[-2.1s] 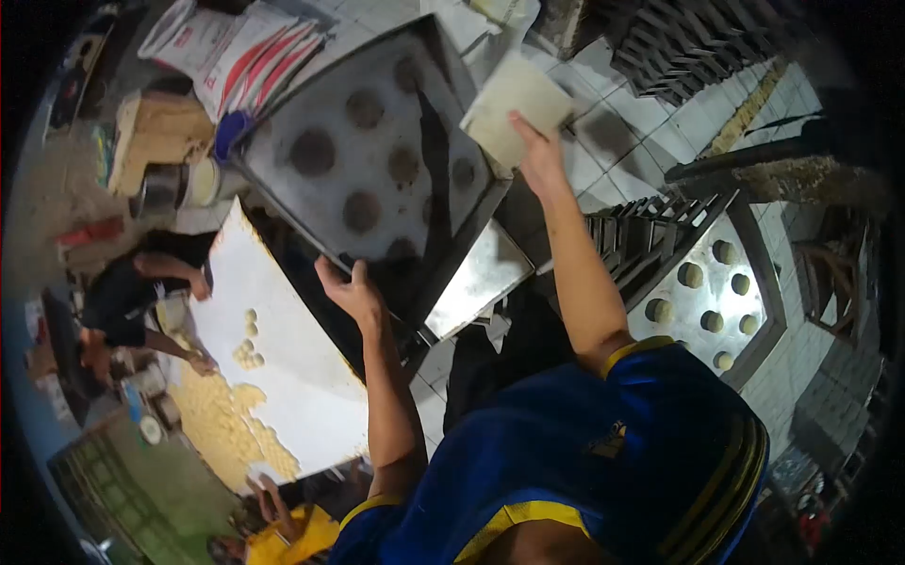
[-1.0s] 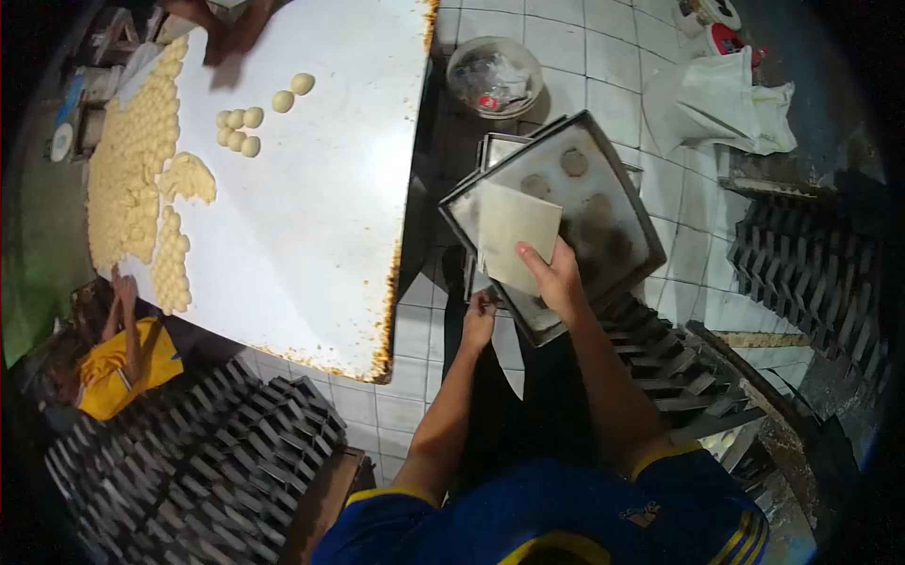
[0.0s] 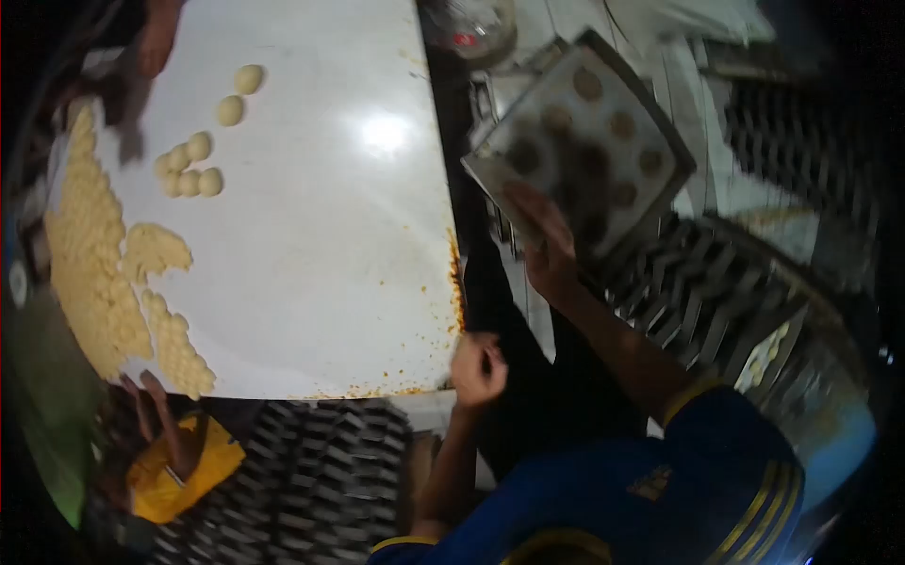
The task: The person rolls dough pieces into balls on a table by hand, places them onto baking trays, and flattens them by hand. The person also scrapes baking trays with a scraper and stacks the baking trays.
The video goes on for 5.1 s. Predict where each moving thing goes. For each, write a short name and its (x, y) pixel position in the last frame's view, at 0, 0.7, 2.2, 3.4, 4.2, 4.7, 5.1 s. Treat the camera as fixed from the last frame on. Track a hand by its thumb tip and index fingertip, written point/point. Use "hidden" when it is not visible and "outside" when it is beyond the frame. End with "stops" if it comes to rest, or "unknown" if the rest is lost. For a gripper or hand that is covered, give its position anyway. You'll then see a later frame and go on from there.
cream plastic scraper: (505, 195) (407, 177) hidden hidden hidden hidden hidden
dough ball: (231, 109) hidden (574, 114) (606, 86) (589, 82) stops
dough ball: (249, 79) hidden (589, 139) (636, 121) (626, 123) stops
dough ball: (209, 182) (209, 182) (209, 182) (209, 182) (209, 182) (209, 177) (377, 162)
dough ball: hidden hidden hidden hidden (220, 99) (218, 110) (528, 147)
left hand: (492, 351)/(492, 340) (457, 328)/(444, 327) (576, 133)/(574, 99) (614, 96)/(621, 65) (243, 159)/(197, 165) (215, 184)/(194, 178) (400, 161)/(360, 148)
right hand: (523, 224)/(518, 197) (420, 200)/(419, 191) (588, 149)/(594, 128) (645, 115)/(646, 100) (340, 98)/(321, 72) (227, 117)/(213, 103) (521, 166)/(515, 137)

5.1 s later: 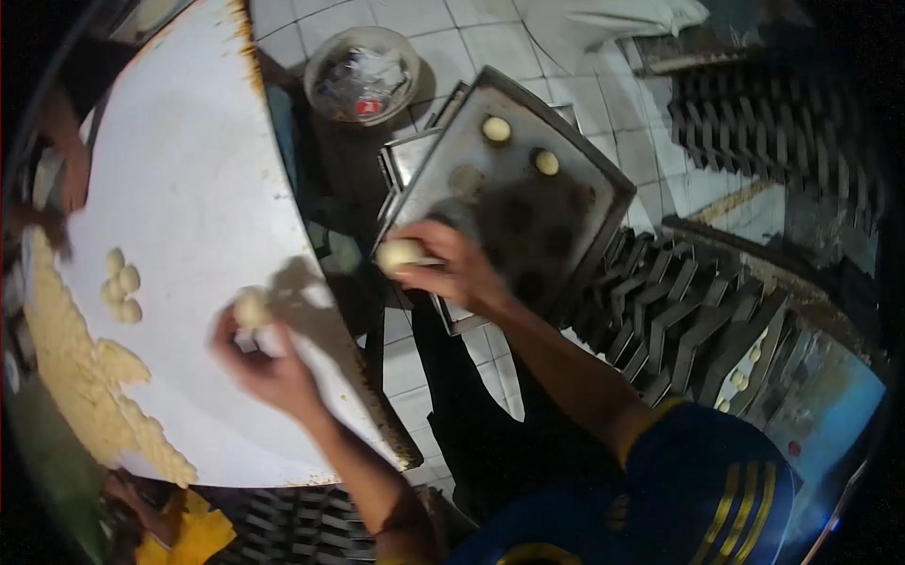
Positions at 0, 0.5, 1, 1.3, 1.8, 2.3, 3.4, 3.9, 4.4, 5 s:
dough ball: (252, 309) (479, 182) (477, 184) (482, 180) (469, 182) stops
dough ball: (400, 256) (526, 213) (516, 212) (526, 209) (519, 215) stops
dough ball: (129, 311) (129, 311) (129, 311) (129, 311) (129, 311) (130, 312) (442, 243) (438, 235) stops
dough ball: (129, 278) (129, 278) (129, 278) (129, 278) (129, 278) (128, 286) (492, 266) (486, 267) stops
left hand: (268, 308)/(231, 303) (476, 195)/(490, 175) (487, 198)/(488, 163) (492, 193)/(491, 155) (348, 256)/(294, 217) (140, 314)/(117, 317) (446, 259)/(447, 236) (439, 251)/(447, 225) (463, 244)/(442, 210) (474, 301)/(452, 271)
right hand: (397, 277)/(390, 242) (517, 218)/(529, 202) (499, 212)/(518, 178) (523, 209)/(540, 176) (494, 197)/(491, 159) (125, 309)/(108, 298) (493, 278)/(498, 260) (488, 288)/(487, 258) (479, 283)/(476, 246) (494, 270)/(489, 240)

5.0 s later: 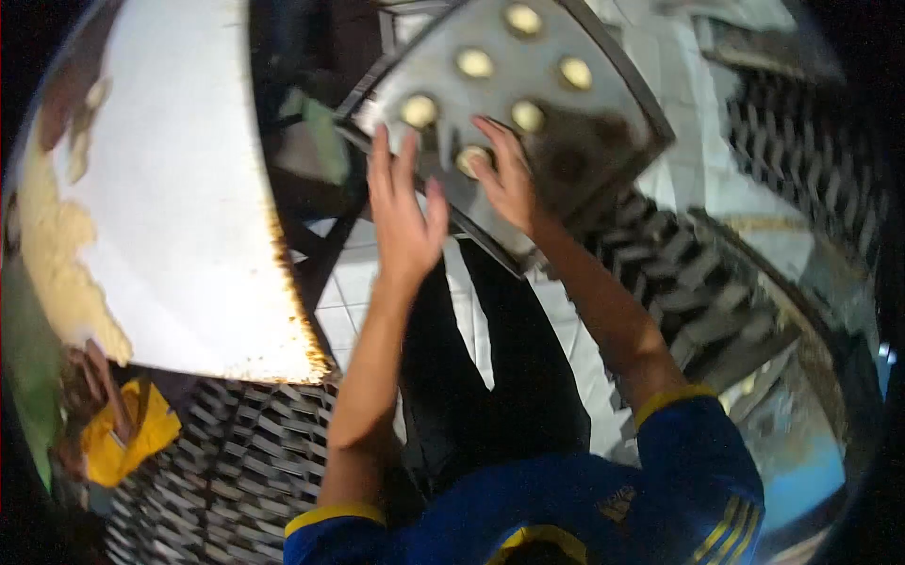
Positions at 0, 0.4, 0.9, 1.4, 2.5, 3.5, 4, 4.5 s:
dough ball: (97, 92) (97, 92) (95, 98) (72, 91) (613, 126) stops
dough ball: hidden (52, 168) (80, 134) (73, 165) (585, 170) (578, 163) stops
left hand: (432, 181)/(408, 131) (119, 238)/(93, 232) (99, 125)/(77, 120) (83, 162)/(73, 158) (581, 188)/(593, 156) (557, 222)/(575, 173) (75, 184)/(59, 185) (79, 178)/(66, 178)
right hand: (474, 159)/(478, 121) (199, 185)/(188, 171) (99, 110)/(85, 94) (65, 114)/(71, 89) (604, 135)/(629, 113) (696, 139)/(677, 112) (82, 134)/(88, 110) (66, 156)/(67, 133)

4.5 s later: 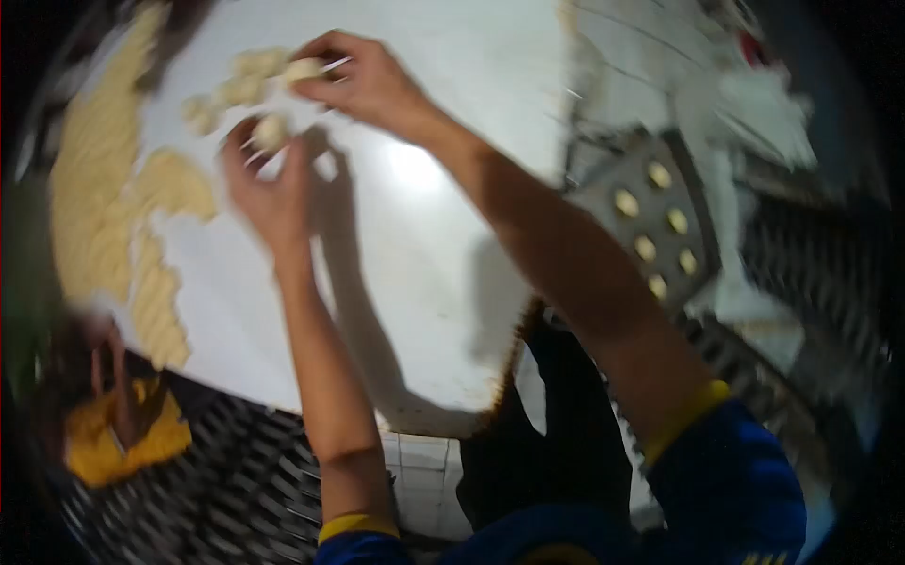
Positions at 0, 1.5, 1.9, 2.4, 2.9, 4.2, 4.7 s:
dark baking tray with round stains: (643, 237) (643, 237) (643, 237) (624, 241) (729, 327) (728, 493) (728, 493)
dough ball: (304, 72) (633, 317) (621, 313) (608, 310) stops
dough ball: (270, 134) (363, 311) (295, 262) stops
left hand: (292, 137)/(259, 121) (377, 312)/(329, 296) (303, 258)/(273, 251) (356, 294)/(294, 268) (665, 476)/(633, 393) (745, 463)/(744, 434) (740, 455)/(743, 437)
right hand: (295, 94)/(296, 66) (648, 311)/(667, 293) (625, 308)/(650, 289) (624, 346)/(624, 340) (703, 462)/(704, 436) (667, 523)/(659, 511) (667, 518)/(662, 508)

